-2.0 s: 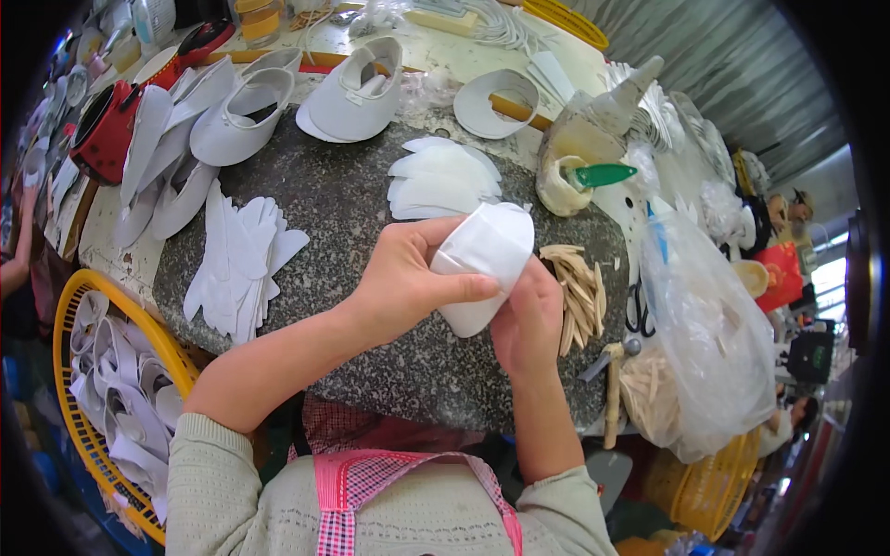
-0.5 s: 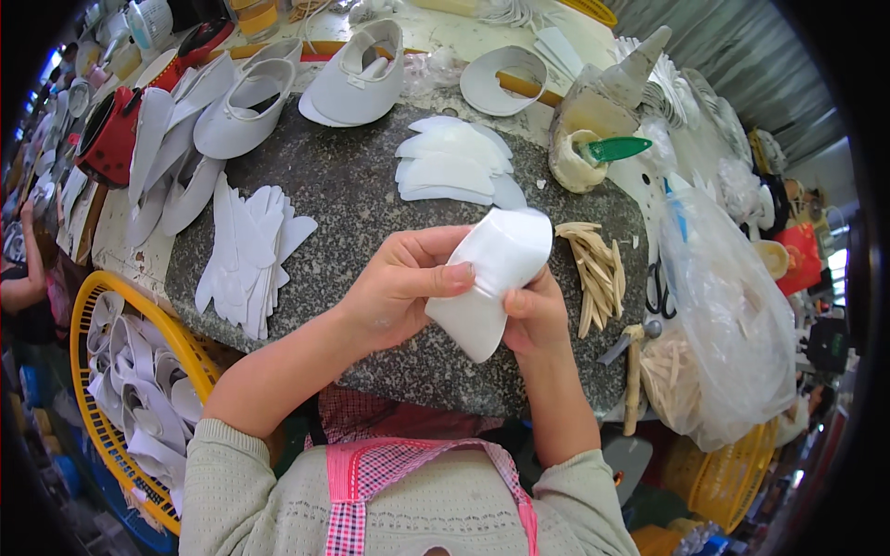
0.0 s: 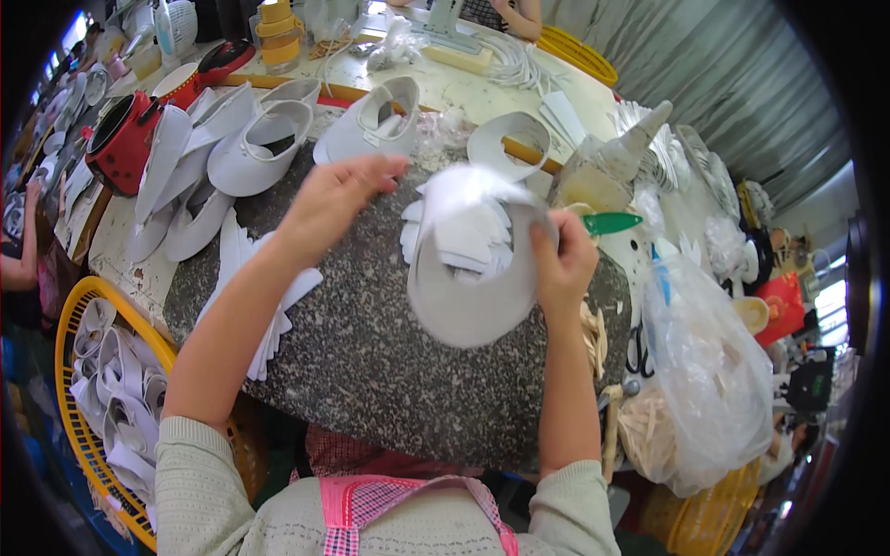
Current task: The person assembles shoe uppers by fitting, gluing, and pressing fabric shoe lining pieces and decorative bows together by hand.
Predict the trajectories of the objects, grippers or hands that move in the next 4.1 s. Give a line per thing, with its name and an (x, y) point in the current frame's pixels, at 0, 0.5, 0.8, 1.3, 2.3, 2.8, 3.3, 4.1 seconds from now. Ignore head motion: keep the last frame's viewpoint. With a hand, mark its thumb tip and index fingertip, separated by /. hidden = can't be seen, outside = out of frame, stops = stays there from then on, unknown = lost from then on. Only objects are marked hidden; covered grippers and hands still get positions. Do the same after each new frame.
white shoe upper: (476, 257) (503, 149) stops
white shoe upper with sparkly bow: (370, 122) (374, 141) (386, 124) (375, 282) (433, 320) (415, 341) (391, 366) (391, 366)
left hand: (390, 173)/(405, 176) (396, 94)/(395, 80) (371, 76)/(369, 71) (352, 231)/(350, 197) (382, 377)/(398, 348) (396, 379)/(403, 356) (476, 222)/(498, 227) (485, 238)/(493, 224)
right hand: (533, 226)/(533, 224) (455, 173)/(471, 145) (447, 150)/(448, 137) (385, 327)/(391, 274) (454, 373)/(479, 317) (447, 363)/(477, 309) (473, 360)/(493, 309) (499, 242)/(513, 217)

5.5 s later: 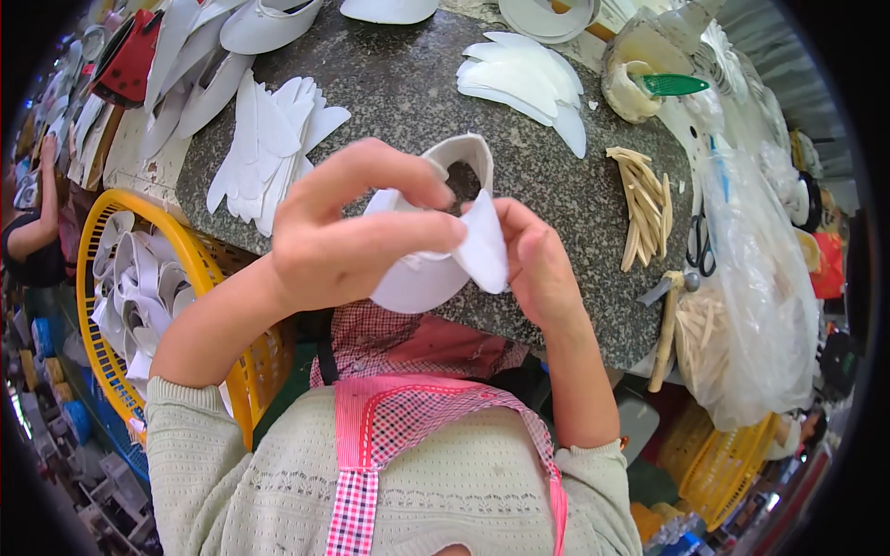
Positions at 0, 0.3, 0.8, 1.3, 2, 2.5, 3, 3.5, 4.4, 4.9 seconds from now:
white shoe upper with sparkly bow: (428, 236) (415, 253) (485, 209) (485, 209) (490, 198) (521, 221) (560, 284) (562, 260) (564, 160) (587, 152)
white crescent toe lining piece: (483, 243) (483, 260) (516, 265) (478, 268) (464, 242) hidden hidden hidden hidden hidden
left hand: (420, 242)/(449, 238) (369, 273)/(394, 232) (441, 233)/(438, 230) (443, 257)/(417, 246) (410, 232)/(442, 202) (431, 243)/(445, 219) (417, 197)/(481, 229) (506, 241)/(532, 218) (482, 184)/(540, 122) (517, 219)/(527, 171)
right hand: (535, 238)/(472, 219) (523, 259)/(519, 246) (549, 283)/(561, 264) (517, 264)/(531, 269) (505, 238)/(538, 239) (517, 279)/(556, 246) (590, 285)/(572, 226) (592, 241)/(591, 224) (530, 189)/(519, 162) (548, 202)/(552, 177)

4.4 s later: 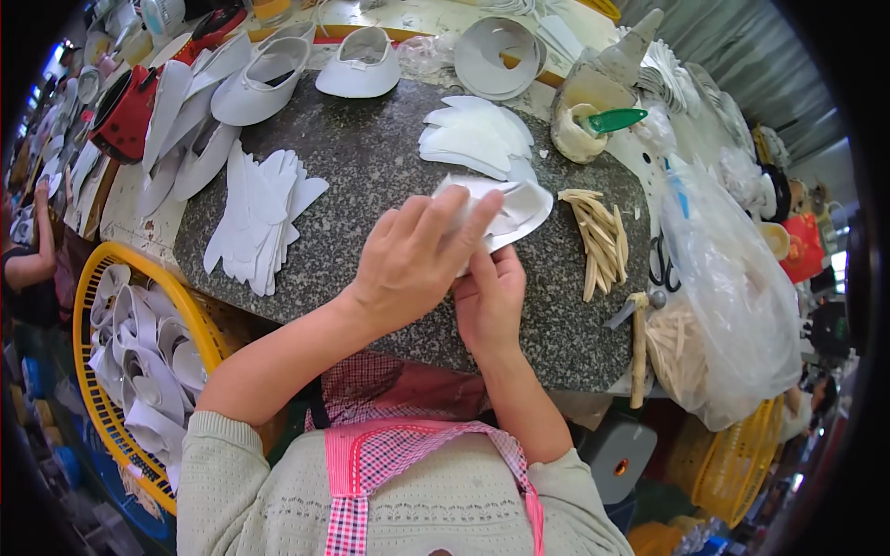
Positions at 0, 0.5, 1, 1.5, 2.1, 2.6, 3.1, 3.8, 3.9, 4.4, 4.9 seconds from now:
white shoe upper with sparkly bow: (498, 215) (519, 205) (511, 213) (533, 206) (505, 198) (596, 162) (527, 207) (513, 209) (513, 222) (478, 188) (491, 218)
left hand: (439, 242)/(478, 185) (470, 269)/(473, 227) (469, 172)/(484, 171) (505, 269)/(501, 222) (453, 205)/(439, 205) (356, 132)/(364, 160) (463, 135)/(435, 113) (477, 195)/(459, 174) (496, 204)/(478, 202) (457, 175)/(457, 173) (455, 174)/(457, 169)
right hand: (480, 242)/(470, 219) (497, 251)/(500, 229) (516, 278)/(503, 240) (523, 259)/(529, 246) (508, 254)/(515, 259) (565, 238)/(575, 209) (523, 262)/(524, 225) (526, 239)/(539, 231) (520, 243)/(530, 236) (517, 248)/(511, 231) (499, 277)/(492, 228)

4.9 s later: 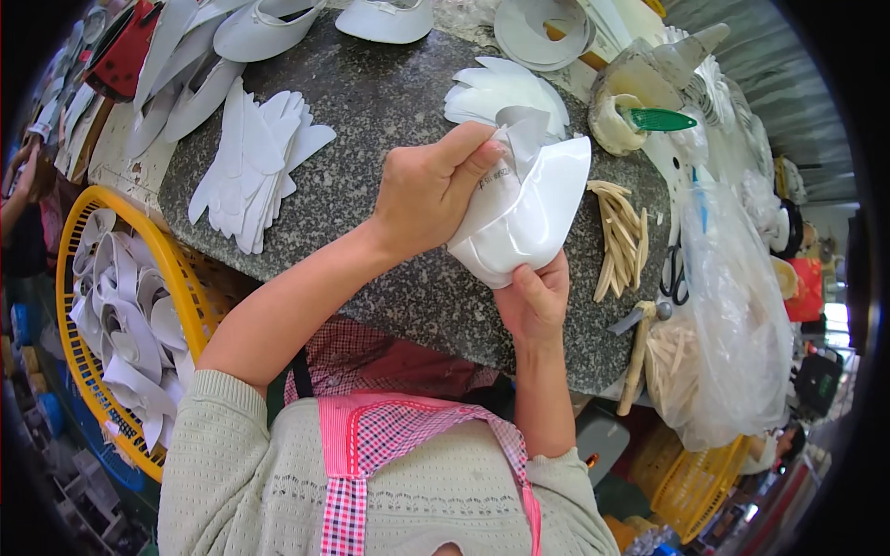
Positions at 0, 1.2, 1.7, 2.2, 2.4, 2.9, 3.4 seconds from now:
white shoe upper with sparkly bow: (521, 202) (474, 214) (455, 207) stops
left hand: (491, 146)/(492, 140) (233, 137)/(235, 107) (247, 179)/(249, 161) unknown
right hand: (520, 270)/(517, 211) (471, 264)/(504, 228) (280, 242)/(260, 193) (252, 251)/(231, 200) (260, 247)/(239, 204) (268, 243)/(251, 218) (264, 246)/(248, 224)

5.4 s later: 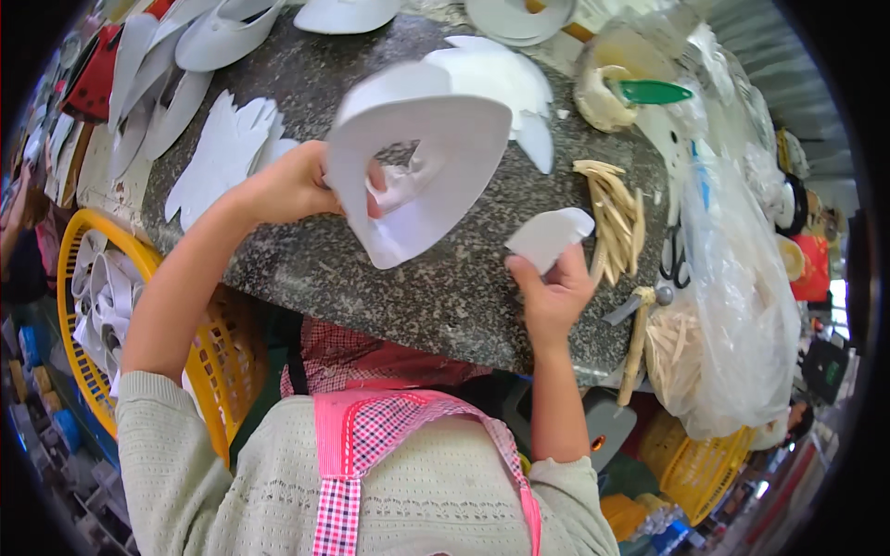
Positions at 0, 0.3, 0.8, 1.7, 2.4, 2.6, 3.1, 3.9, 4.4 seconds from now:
white shoe upper with sparkly bow: (414, 164) (382, 184) (355, 271) (401, 231) (419, 198) (444, 170) (453, 180) (466, 196) (460, 187)
long white heel stiffener piece: (548, 236) (472, 277) hidden hidden (385, 263) (418, 232) (421, 231) (435, 242) (435, 236)
left hand: (366, 217)/(385, 188) (334, 246)/(361, 219) (321, 251)/(357, 210) (330, 270)/(349, 222) (354, 253)/(357, 230) (357, 245)/(383, 223) (360, 253)/(383, 230) (371, 265)/(400, 236) (368, 256)/(397, 235)
right hand: (505, 260)/(526, 243) (453, 301)/(456, 279) (391, 266)/(390, 252) (389, 261)/(398, 238) (412, 248)/(426, 226) (421, 220)/(455, 186) (442, 222)/(447, 204) (472, 385)/(479, 355) (385, 392)/(395, 374)

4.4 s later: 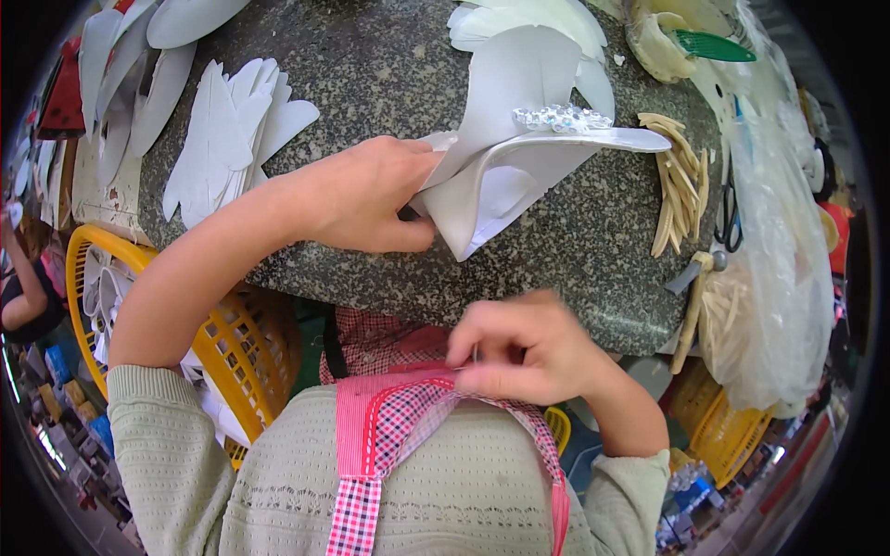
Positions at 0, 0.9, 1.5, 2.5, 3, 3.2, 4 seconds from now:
white shoe upper with sparkly bow: (521, 142) (504, 134) (521, 239) (546, 167) (435, 151) (429, 154) (456, 147)
long white heel stiffener piece: (501, 202) (486, 201) hidden hidden (445, 191) (444, 197) (458, 193)
left hand: (420, 230)/(453, 202) (415, 226)/(440, 193) (399, 239)/(429, 216) (436, 235)/(466, 215) (392, 243)/(419, 211) (394, 240)/(419, 207) (417, 254)/(432, 215)
right hand: (458, 396)/(465, 371) (574, 438)/(552, 370) (494, 272)/(471, 222) (500, 220)/(485, 182) (455, 214)/(468, 182) (459, 189)/(466, 165) (492, 202)/(484, 185)

